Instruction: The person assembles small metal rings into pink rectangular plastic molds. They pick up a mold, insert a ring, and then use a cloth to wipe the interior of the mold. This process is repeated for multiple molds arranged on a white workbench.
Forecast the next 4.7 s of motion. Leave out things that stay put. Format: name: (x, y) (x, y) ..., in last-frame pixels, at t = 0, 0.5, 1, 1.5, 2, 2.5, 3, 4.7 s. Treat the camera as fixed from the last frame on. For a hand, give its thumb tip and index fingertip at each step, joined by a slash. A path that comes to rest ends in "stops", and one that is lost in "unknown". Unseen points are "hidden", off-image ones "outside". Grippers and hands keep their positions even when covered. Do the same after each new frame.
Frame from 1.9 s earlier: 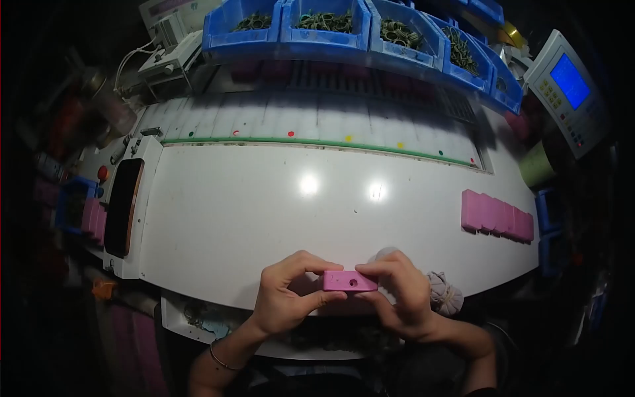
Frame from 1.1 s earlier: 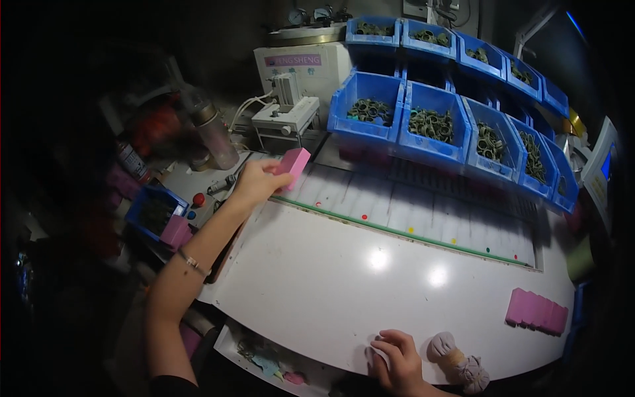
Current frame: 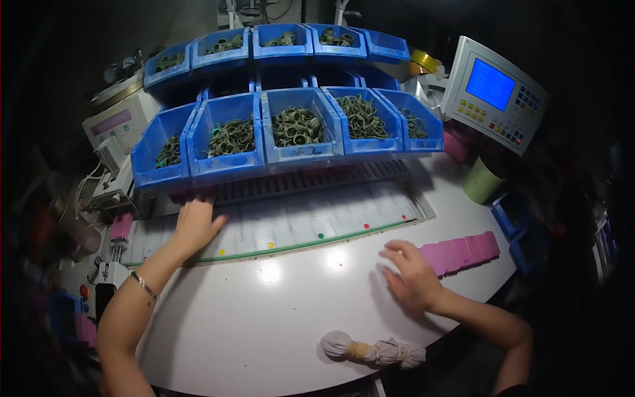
row of six pink molds: hidden hidden hidden (269, 194) (277, 276) (269, 268) stops
left hand: (222, 219)/(212, 199) (200, 189)/(197, 181) (234, 188)/(232, 171) (236, 215)/(219, 172) (244, 317)/(222, 264) (226, 314)/(207, 268) outside (255, 370)/(271, 337)
right hand: (386, 275)/(383, 254) (318, 178)/(325, 165) (302, 181)/(305, 166) (311, 205)/(322, 170) (325, 297)/(322, 250) (352, 228)/(351, 210) (235, 388)/(220, 391) (281, 382)/(255, 354)

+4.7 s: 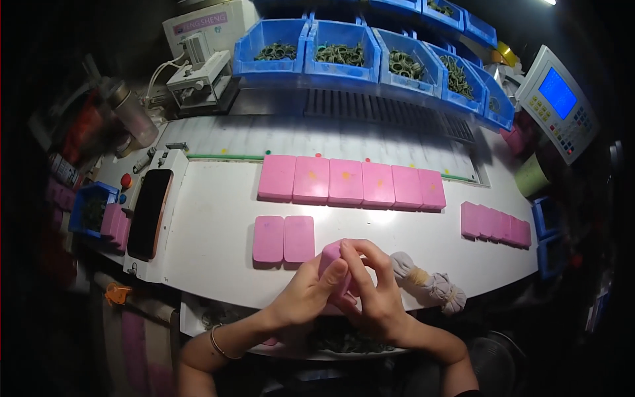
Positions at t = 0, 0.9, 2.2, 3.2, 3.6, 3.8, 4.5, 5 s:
pink split mold with round hole: (335, 270) (352, 278) (342, 285) (349, 269) (339, 287) (343, 286) (316, 307) hidden
small dark ring: hidden hidden hidden hidden (340, 286) (347, 291) (372, 312) (374, 326)
left hand: (338, 264)/(345, 242) (344, 261)/(355, 260) (321, 274)/(336, 240) (340, 269)/(352, 263) (304, 254)/(351, 273) (326, 268)/(350, 284) (331, 311)/(320, 271) (359, 330)/(358, 314)
right hand: (343, 292)/(343, 247) (363, 301)/(353, 310) (332, 308)/(368, 280) (339, 292)/(358, 259) (347, 351)/(340, 334) (353, 291)/(354, 273) (362, 314)/(377, 310) (368, 329)/(380, 319)

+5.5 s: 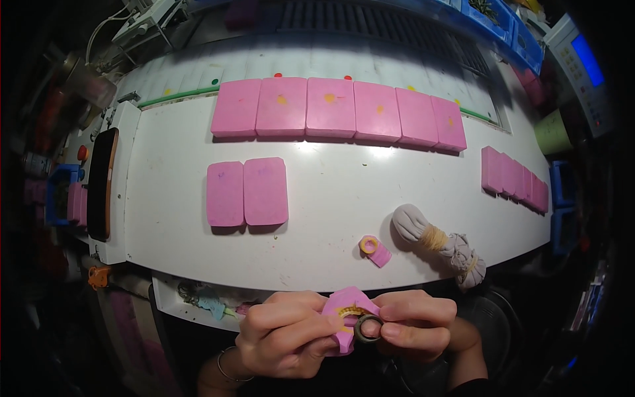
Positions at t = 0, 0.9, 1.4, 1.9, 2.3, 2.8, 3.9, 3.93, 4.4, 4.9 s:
pink split mold with round hole: hidden (300, 269) (269, 244) stops
pink and yellow mold insert: (347, 316) (339, 241) (359, 262) (352, 270) (356, 277) (364, 263) (370, 258) (372, 257) (370, 262) (371, 268)
left hand: (341, 328)/(336, 314) (314, 246)/(309, 235) (349, 290)/(353, 281) (359, 292)/(358, 288) (363, 294)/(349, 300) (371, 299)/(363, 262) (376, 278)/(378, 250) (376, 278)/(378, 249) (366, 285)/(374, 252) (370, 283)/(369, 257)
right hand: (362, 327)/(384, 325) (350, 250)/(350, 231) (359, 267)/(357, 248) (362, 274)/(357, 257) (364, 275)/(361, 260) (373, 254)/(372, 240) (373, 238)/(365, 239) (374, 237)/(366, 238) (393, 244)/(389, 232) (390, 275)/(381, 249)

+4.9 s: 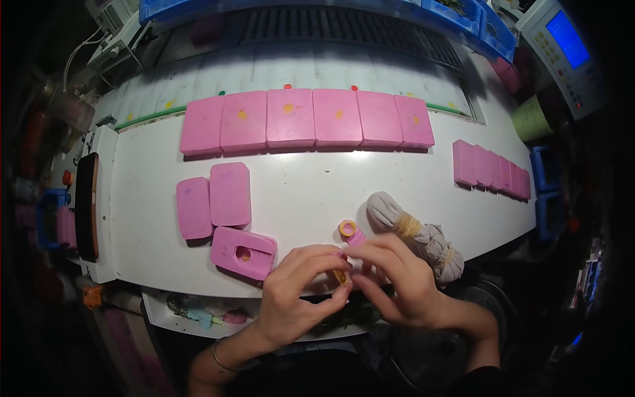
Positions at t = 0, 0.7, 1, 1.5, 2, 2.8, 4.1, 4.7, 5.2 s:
tied grey cloth pouch: (415, 234) (415, 234) (415, 234) (415, 234) (415, 234) (415, 234) (383, 277) (384, 284) (374, 285)
pink and yellow mold insert: (341, 272) (334, 277) (343, 273) (340, 275) (333, 280) (338, 276) (333, 253) (340, 257) (333, 253)
left hand: (344, 286)/(339, 261) (333, 289)/(321, 275) (338, 289)/(339, 281) (344, 295)/(331, 278) (343, 301)/(335, 268) (347, 303)/(342, 255) (346, 313)/(341, 252) (340, 311)/(344, 256) (331, 306)/(344, 254)
right hand: (361, 278)/(348, 254) (335, 279)/(330, 267) (338, 265)/(336, 257) (337, 265)/(338, 261) (329, 262)/(331, 259) (336, 264)/(338, 252) (372, 299)/(351, 281) (367, 308)/(345, 288) (357, 309)/(334, 289)

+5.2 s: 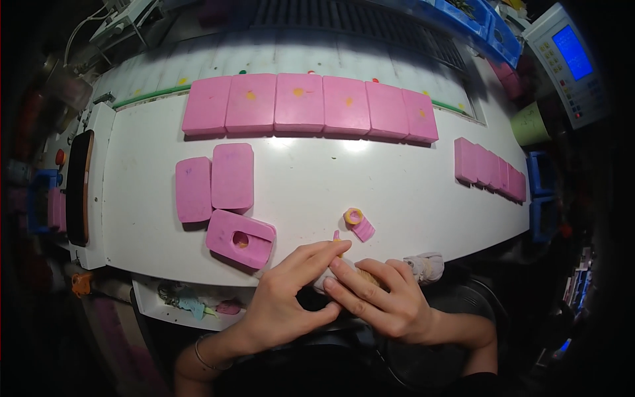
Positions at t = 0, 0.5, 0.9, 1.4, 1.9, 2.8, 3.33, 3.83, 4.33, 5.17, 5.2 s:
tied grey cloth pouch: (378, 275) (371, 281) (370, 268) (426, 220) (438, 221) (438, 221) (438, 221) (438, 221) (438, 221) (354, 278) (357, 275)
pink split mold with round hole: (240, 239) (240, 239) (240, 239) (240, 239) (240, 239) (295, 287) (303, 297) (306, 294) (241, 315) (259, 197) (268, 193)
pink and yellow mold insert: (337, 241) (328, 245) (319, 243) (321, 259) (336, 271) (314, 288) (321, 269) (317, 271) (296, 238) (262, 177) (272, 177)
left hand: (333, 296)/(348, 242) (327, 301)/(333, 242) (325, 301)/(322, 234) (330, 290)/(328, 234) (297, 282)/(283, 248) (238, 241)/(314, 254) (307, 303)/(304, 222) (307, 277)/(321, 235) (256, 284)/(264, 211) (230, 181)/(273, 164) (237, 179)/(278, 163)
right hand: (359, 299)/(337, 278) (356, 299)/(336, 279) (350, 289)/(329, 269) (402, 235)/(393, 203) (339, 263)/(331, 248) (306, 297)/(323, 281) (312, 273)/(335, 231) (333, 267)/(316, 236) (430, 236)/(439, 204) (352, 289)/(323, 254) (351, 290)/(320, 256)

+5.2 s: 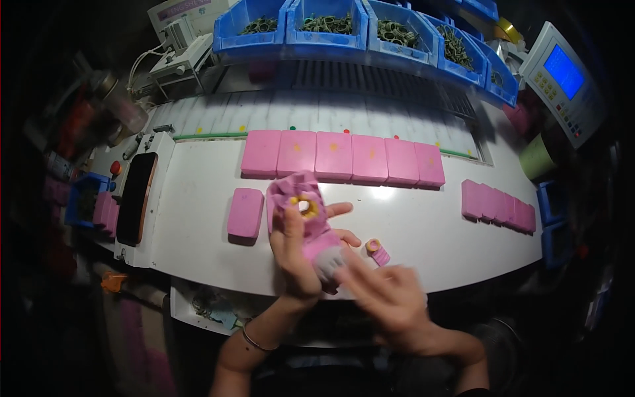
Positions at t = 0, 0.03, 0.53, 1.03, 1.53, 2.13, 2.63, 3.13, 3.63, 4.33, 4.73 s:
tied grey cloth pouch: (369, 283) (371, 281) (427, 239) stops
pink split mold with round hole: (303, 220) (310, 218) (310, 238) (318, 246) (342, 270) (348, 280) (358, 282) (370, 295) (376, 300) (389, 306) (386, 313)
small pink and yellow plug: (377, 251) (377, 251) (386, 239) (393, 229) (400, 218) (359, 288) hidden hidden hidden hidden (392, 322)
pink and yellow mold insert: (306, 206) (313, 207) (309, 220) (318, 230) hidden hidden hidden hidden hidden hidden hidden
left hand: (284, 206)/(313, 199) (289, 206)/(317, 198) (293, 219)/(315, 219) (306, 232)/(319, 224) (346, 271)/(344, 221) (361, 274)/(355, 232) (358, 274)/(376, 243) (360, 292)/(377, 279) (363, 299)/(377, 292) (374, 303)/(385, 295) (370, 306)/(383, 296)
right hand: (368, 299)/(347, 263) (367, 300)/(344, 265) (366, 271)/(375, 244) (410, 212)/(414, 207) (401, 216)/(411, 218) (364, 286)/(364, 283) (362, 283)/(362, 267) (372, 305)/(362, 294) (380, 312)/(374, 304) (387, 319)/(387, 312) (386, 328)/(390, 321)

